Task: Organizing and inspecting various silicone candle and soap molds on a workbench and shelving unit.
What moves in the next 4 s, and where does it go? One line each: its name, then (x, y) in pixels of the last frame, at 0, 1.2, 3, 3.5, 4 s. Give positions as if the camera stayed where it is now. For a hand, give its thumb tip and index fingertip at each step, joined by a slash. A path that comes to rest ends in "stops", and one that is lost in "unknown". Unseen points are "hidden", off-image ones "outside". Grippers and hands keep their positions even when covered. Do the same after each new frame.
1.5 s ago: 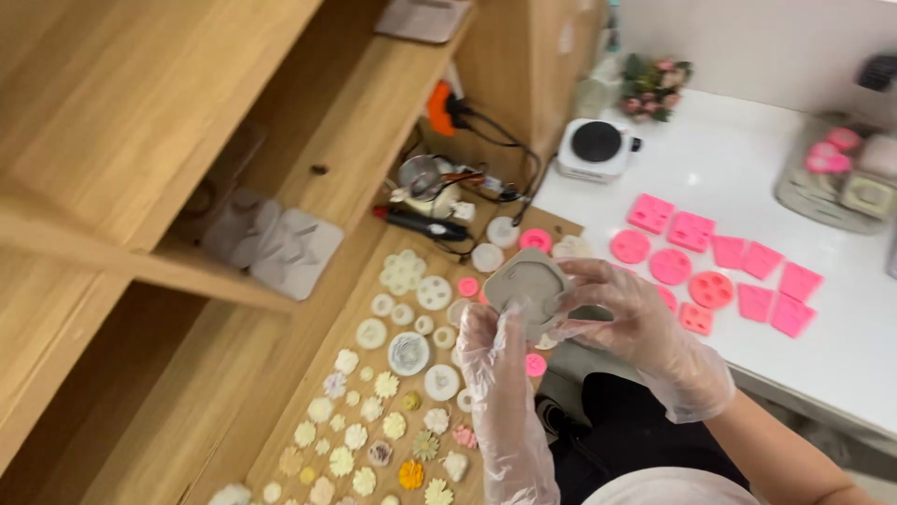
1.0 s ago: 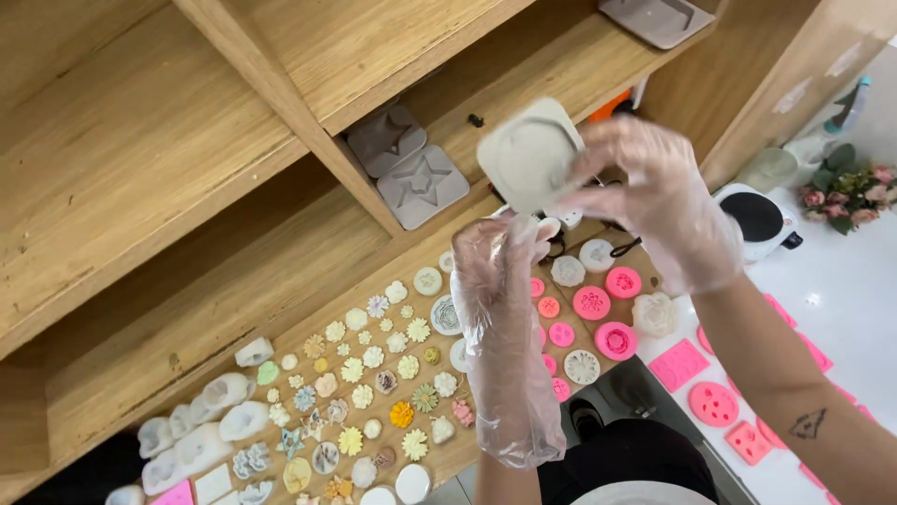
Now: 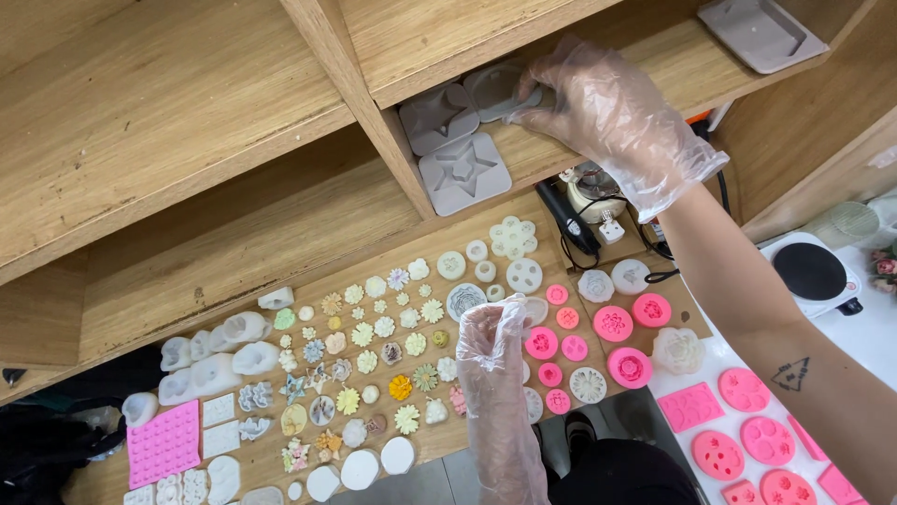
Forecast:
translucent white square mold: (261, 498) (261, 498) hidden hidden (532, 382)
left hand: (516, 316)/(518, 317) (491, 360)/(490, 359) unknown
right hand: (522, 123)/(532, 93) (624, 202)/(627, 196) (321, 502)/(326, 490) (550, 362)/(548, 333) (809, 87)/(784, 52)

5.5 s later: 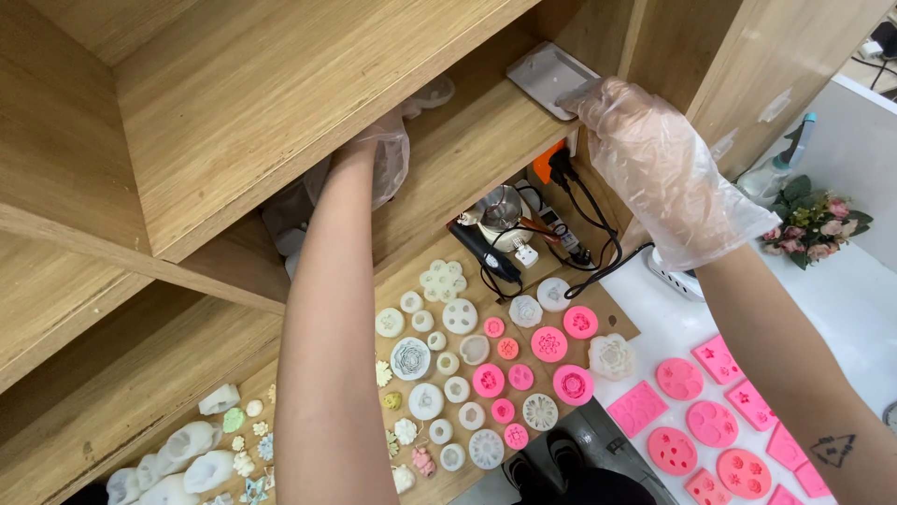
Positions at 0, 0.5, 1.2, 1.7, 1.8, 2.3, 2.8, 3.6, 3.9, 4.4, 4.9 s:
translucent white square mold: (428, 95) (406, 111) hidden hidden hidden hidden hidden (398, 122) (398, 122) hidden hidden
gray rectangular mold: (555, 80) (555, 80) (555, 80) (555, 80) (555, 80) (555, 80) (555, 80) (553, 83) (552, 84) (448, 152) (415, 154)
left hand: (423, 94)/(425, 97) (382, 170)/(362, 156) (382, 166)/(357, 149) (380, 163)/(363, 152) (378, 167)/(365, 148) (394, 135)/(364, 136) (345, 126)/(367, 116) (428, 188)/(371, 172) (434, 197)/(380, 172) (456, 404)/(409, 362) (434, 450)/(399, 420)
right hand: (601, 130)/(569, 106) (432, 114)/(421, 75) (426, 121)/(422, 85) (415, 124)/(418, 88) (414, 125)/(418, 87) (415, 130)/(419, 90) (413, 123)/(420, 91) (498, 101)/(524, 87) (571, 135)/(569, 106) (463, 189)/(457, 167) (432, 194)/(429, 175)

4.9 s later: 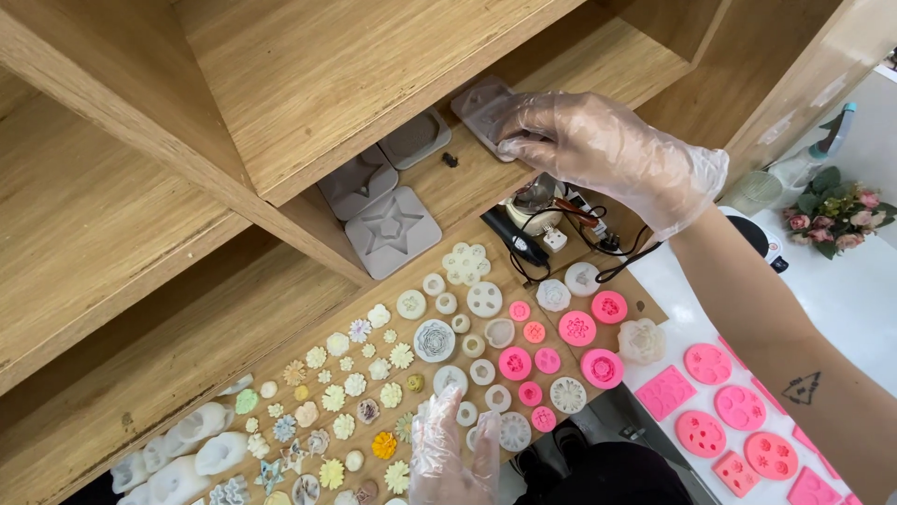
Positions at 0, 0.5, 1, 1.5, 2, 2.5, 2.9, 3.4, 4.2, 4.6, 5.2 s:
gray rectangular mold: (492, 115) (488, 115) (529, 114) (508, 147) (561, 41) (511, 108) (490, 114) (490, 112) (492, 121) (492, 121) hidden
left hand: (491, 424)/(454, 393) (494, 431)/(460, 398) (480, 440)/(449, 418) (490, 440)/(459, 415) (486, 437)/(455, 421) (496, 440)/(469, 420) (504, 438)/(478, 418) (509, 448)/(481, 428) (622, 457)/(604, 439) outside outside
right hand: (511, 157)/(505, 138) (507, 109)/(507, 94) (549, 150)/(556, 97) (556, 173)/(519, 130) (570, 70)/(581, 29) (507, 154)/(546, 80) (482, 159)/(523, 89) (474, 158)/(536, 84) (594, 340)/(645, 303) (680, 491)/(732, 470) outside

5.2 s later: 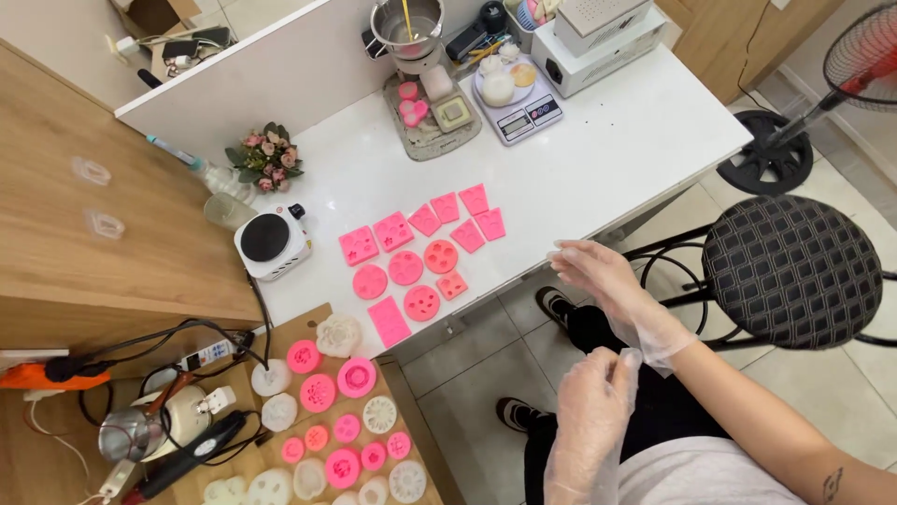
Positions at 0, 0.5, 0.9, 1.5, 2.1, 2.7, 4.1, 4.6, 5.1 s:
left hand: (632, 354)/(620, 374) (596, 220)/(593, 240) (574, 208)/(574, 226) (538, 240)/(543, 254) (492, 328)/(500, 340) outside (435, 423)/(448, 431) outside outside
right hand: (567, 253)/(556, 247) (604, 161)/(597, 164) (559, 138)/(551, 141) (505, 194)/(497, 200) (474, 234)/(469, 235) (407, 322)/(395, 277) (400, 324)/(386, 294) (369, 496)/(365, 484) outside

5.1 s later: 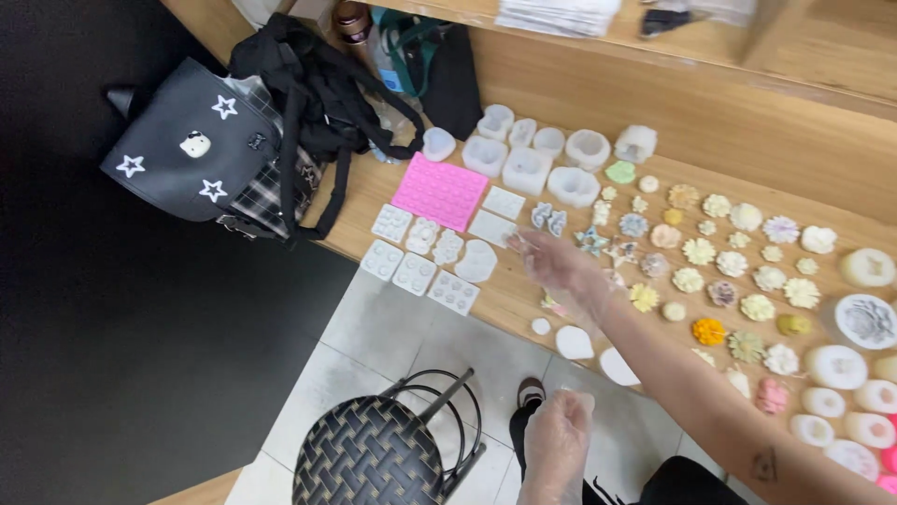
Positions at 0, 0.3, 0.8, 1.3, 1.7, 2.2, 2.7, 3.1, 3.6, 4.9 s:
large pink multi-cavity mold tray: (439, 191) (439, 191) (433, 178) (523, 226) (694, 355) outside hidden hidden outside hidden
left hand: (585, 401)/(579, 403) (503, 394)/(503, 395) (487, 385)/(488, 387) (473, 278)/(504, 266) (660, 315)/(678, 307) outside unknown
right hand: (532, 235)/(522, 234) (464, 211)/(468, 213) (454, 190)/(454, 191) (532, 244)/(526, 249) (711, 408)/(695, 402) outside unknown

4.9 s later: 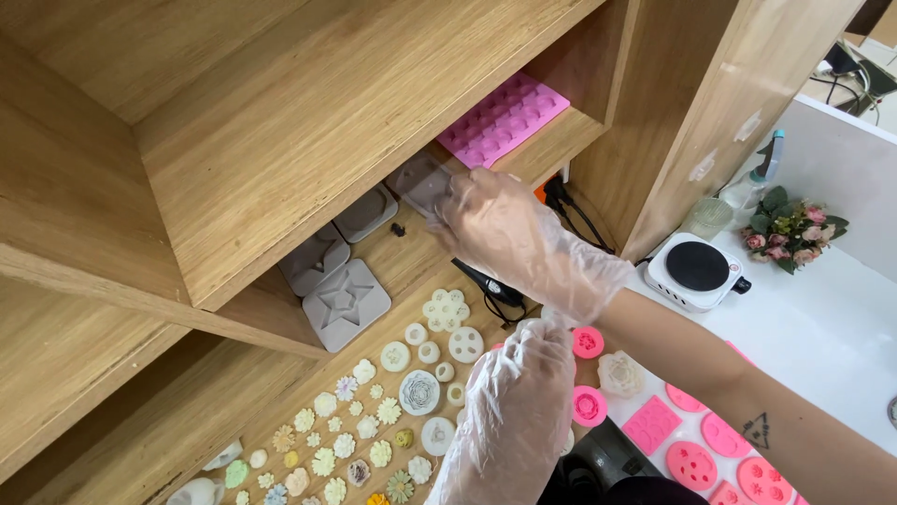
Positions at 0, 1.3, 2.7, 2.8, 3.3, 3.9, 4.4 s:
gray rectangular mold: (425, 185) (561, 134) (546, 138) (548, 138) (545, 152) stops
left hand: (557, 373)/(559, 333) (553, 201)/(504, 136) (495, 405)/(453, 379) (486, 415)/(445, 395) (495, 475)/(460, 459) outside/(547, 485) outside
right hand: (445, 236)/(455, 207) (559, 198)/(549, 159) (528, 196)/(525, 178) (525, 196)/(523, 177) (559, 249)/(559, 240) (644, 421)/(638, 402) outside

